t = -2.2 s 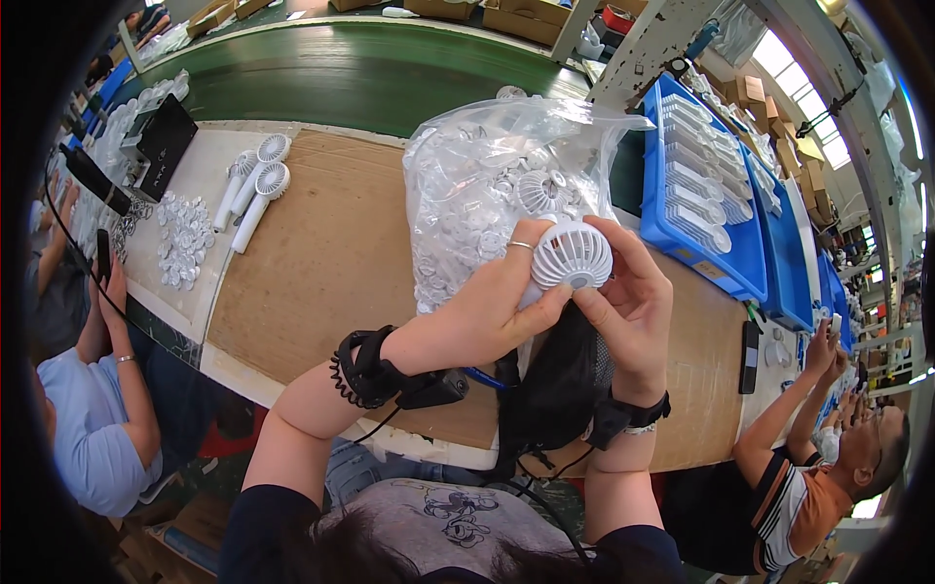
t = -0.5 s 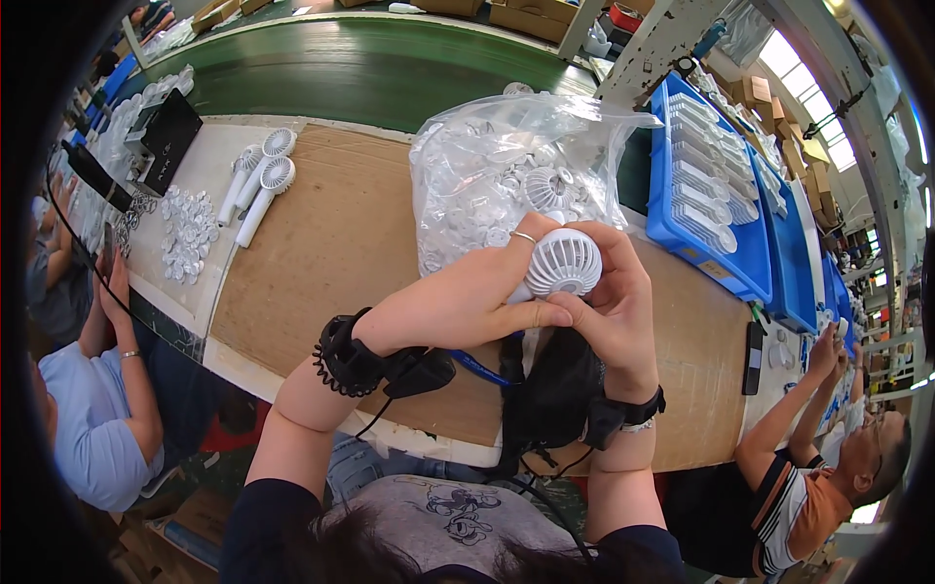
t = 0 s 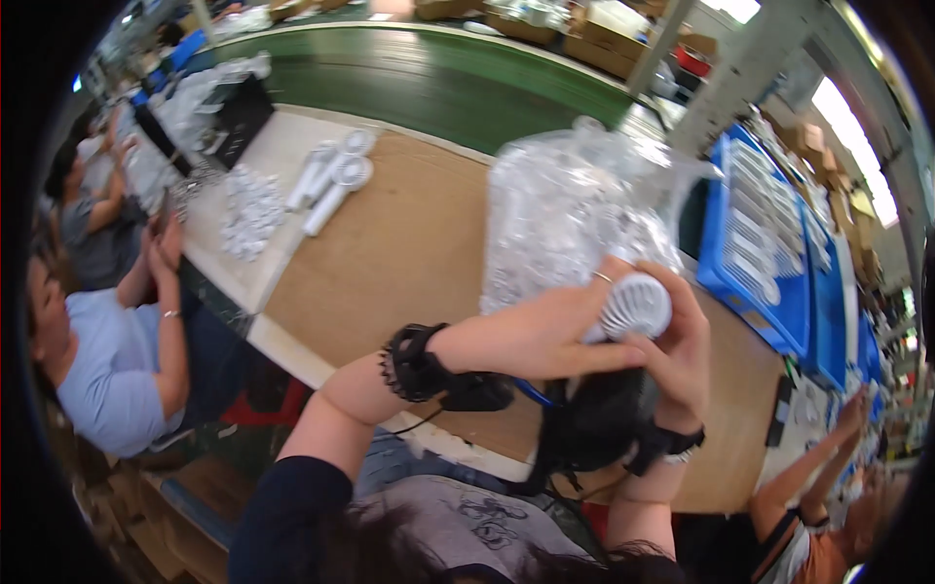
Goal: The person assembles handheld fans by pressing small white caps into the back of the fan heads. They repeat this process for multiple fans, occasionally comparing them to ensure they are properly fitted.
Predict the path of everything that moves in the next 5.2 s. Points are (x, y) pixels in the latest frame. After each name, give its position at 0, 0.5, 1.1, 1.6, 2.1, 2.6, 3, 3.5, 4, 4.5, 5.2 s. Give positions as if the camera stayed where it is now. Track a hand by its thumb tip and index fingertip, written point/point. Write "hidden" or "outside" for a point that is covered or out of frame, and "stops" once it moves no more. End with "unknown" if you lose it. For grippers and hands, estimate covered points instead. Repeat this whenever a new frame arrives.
white handheld fan: (628, 311) (622, 358) (413, 262) (359, 206) (370, 218) stops
white handheld fan: (621, 234) (621, 234) (621, 234) (621, 234) (615, 264) (606, 255) (594, 245) (624, 293) (643, 303) (618, 282) (603, 268)
small white round cap: hidden hidden hidden hidden hidden hidden hidden (649, 257) (688, 318) (658, 317) (639, 322)
left hand: (630, 352)/(629, 280) (618, 394)/(640, 310) (428, 303)/(435, 230) (360, 205)/(360, 167) (602, 294)/(627, 271) (607, 298)/(617, 264) (597, 287)/(603, 256) (576, 353)/(597, 257) (627, 349)/(630, 230) (610, 309)/(613, 224) (605, 294)/(615, 206)
right hand: (625, 336)/(641, 267) (632, 397)/(645, 314) (628, 376)/(657, 311) (725, 332)/(739, 314) (737, 499)/(734, 499) outside (600, 446)/(602, 427) (663, 323)/(697, 262) (670, 332)/(707, 280) (657, 330)/(680, 308) (641, 331)/(661, 325)

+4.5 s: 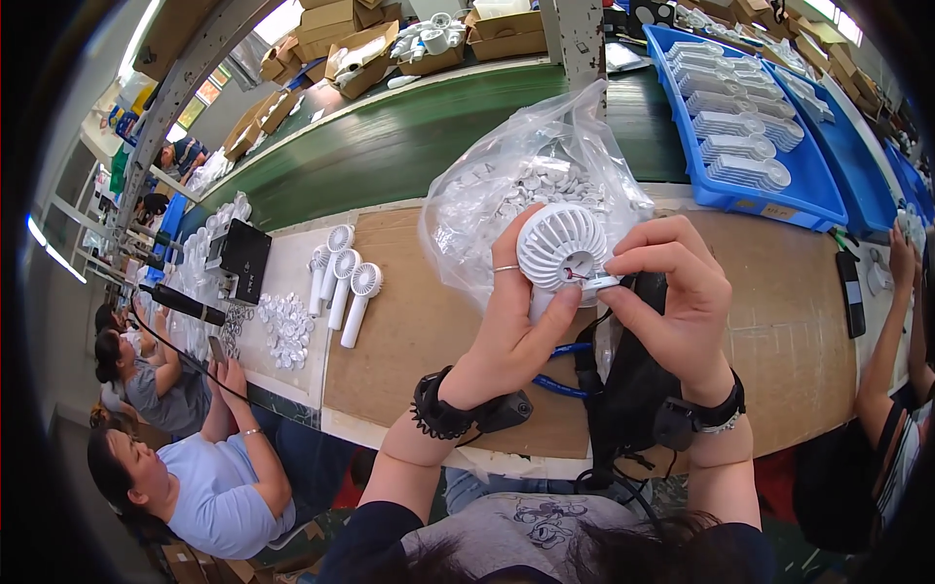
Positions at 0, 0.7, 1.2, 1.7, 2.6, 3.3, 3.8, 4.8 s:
white handheld fan: (557, 264) (534, 258) (536, 258) (545, 262) (549, 264) (563, 270) (568, 275) (574, 281)
small white round cap: (600, 282) (581, 296) (578, 298) (581, 306) (584, 308) (589, 320) (591, 324) (592, 327)
left hand: (566, 291)/(529, 211) (549, 281)/(503, 201) (550, 279)/(501, 201) (562, 285)/(516, 203) (570, 285)/(521, 200) (576, 298)/(547, 211) (581, 304)/(552, 215) (577, 311)/(563, 222)
right hand: (612, 294)/(615, 263) (594, 302)/(598, 291) (591, 305)/(595, 297) (592, 314)/(594, 310) (592, 313)/(599, 309) (592, 325)/(601, 320) (593, 330)/(601, 322) (598, 330)/(601, 322)

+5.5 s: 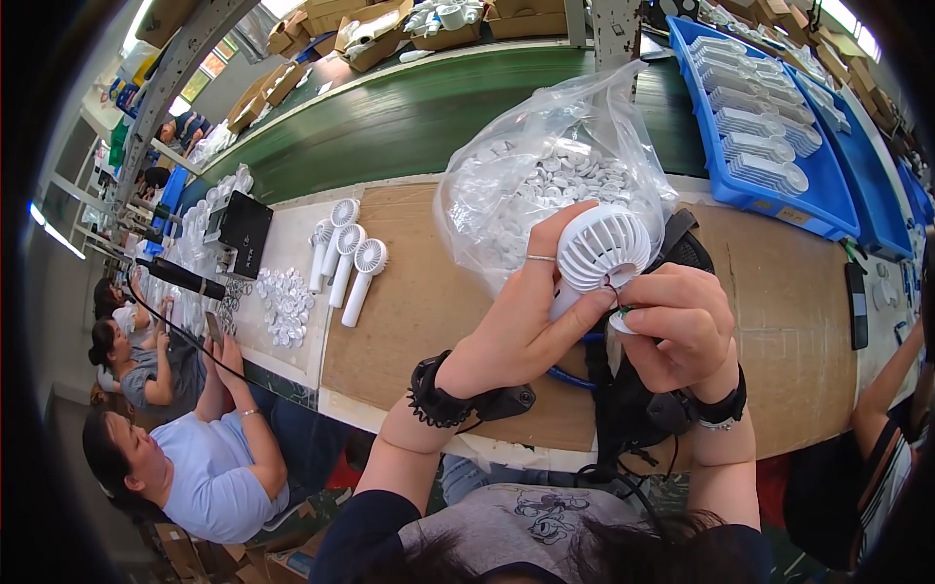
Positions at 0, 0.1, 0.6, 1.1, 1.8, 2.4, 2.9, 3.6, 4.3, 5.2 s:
small white round cap: (622, 321) (622, 320) (622, 321) (622, 321) (610, 317) (612, 317) (614, 312) (615, 306) (616, 303) (615, 312)
left hand: (603, 294)/(584, 200) (604, 292)/(583, 200) (605, 296)/(583, 201) (604, 294)/(582, 201) (597, 292)/(578, 202) (599, 293)/(580, 204) (598, 293)/(579, 206) (614, 328)/(582, 202) (611, 322)/(576, 202) (591, 297)/(575, 225)
right hand: (626, 321)/(639, 317) (625, 322)/(638, 318) (624, 319)/(638, 319) (624, 319)/(635, 316) (612, 323)/(617, 313) (612, 320)/(619, 314) (612, 318)/(621, 303) (620, 312)/(625, 302) (619, 308)/(626, 295) (609, 317)/(623, 306)

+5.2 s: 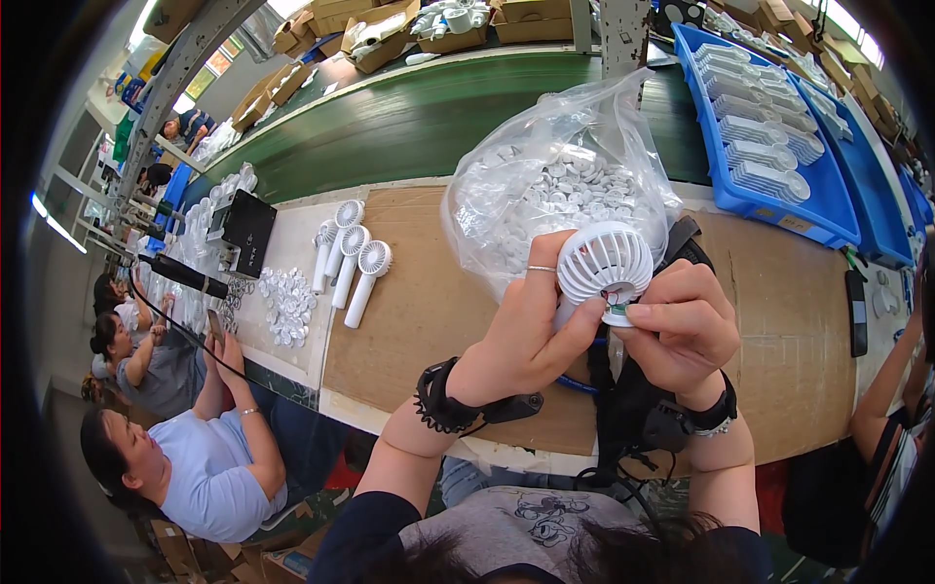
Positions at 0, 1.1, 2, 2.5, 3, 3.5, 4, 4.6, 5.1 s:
small white round cap: (619, 317) (624, 296) (619, 301) (622, 308) (622, 300) (618, 285) (621, 284) (632, 283) (625, 290)
left hand: (596, 302)/(582, 231) (610, 316)/(588, 249) (606, 317)/(590, 258) (605, 322)/(593, 260) (608, 312)/(601, 264) (609, 295)/(602, 254) (610, 295)/(598, 249) (605, 308)/(588, 238) (606, 311)/(581, 242)
right hand: (613, 321)/(628, 311) (622, 305)/(645, 290) (626, 308)/(644, 293) (630, 312)/(641, 243) (635, 306)/(632, 266) (630, 294)/(624, 240) (629, 298)/(622, 241) (627, 291)/(624, 207) (618, 296)/(614, 216)

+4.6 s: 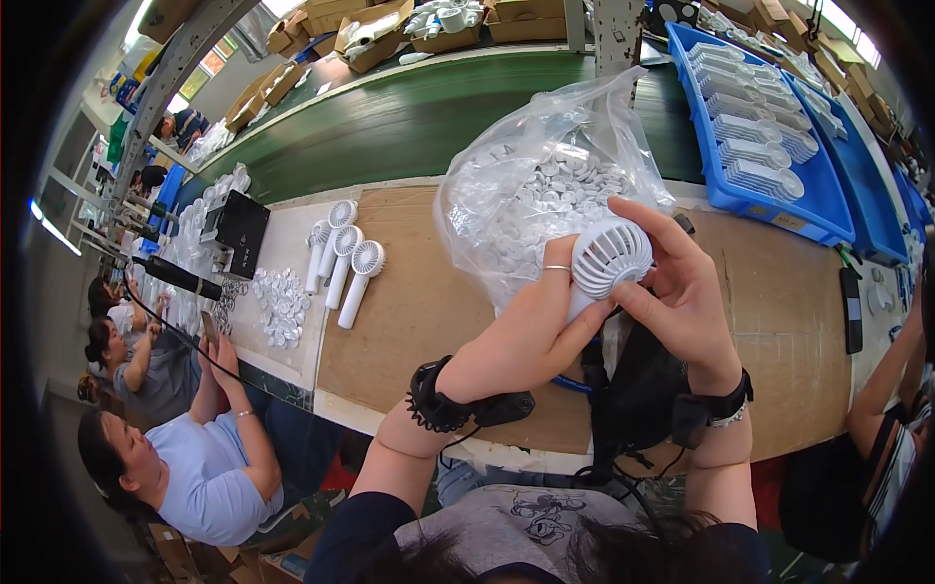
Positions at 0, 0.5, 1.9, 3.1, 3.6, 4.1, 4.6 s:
white handheld fan: (602, 272) (599, 273) (594, 263) (582, 271) (605, 273) (592, 245) (599, 241)
small white round cap: (625, 280) (618, 287) (601, 277) (592, 293) hidden hidden hidden
left hand: (599, 306)/(581, 236) (600, 308)/(574, 240) (593, 280)/(591, 246) (601, 315)/(568, 251) (579, 309)/(576, 258) (578, 278)/(568, 234) (594, 289)/(574, 244)
right hand: (620, 288)/(617, 204) (611, 293)/(607, 213) (608, 287)/(610, 216) (595, 303)/(593, 236) (643, 296)/(648, 211) (613, 289)/(628, 185) (627, 265)/(633, 182)

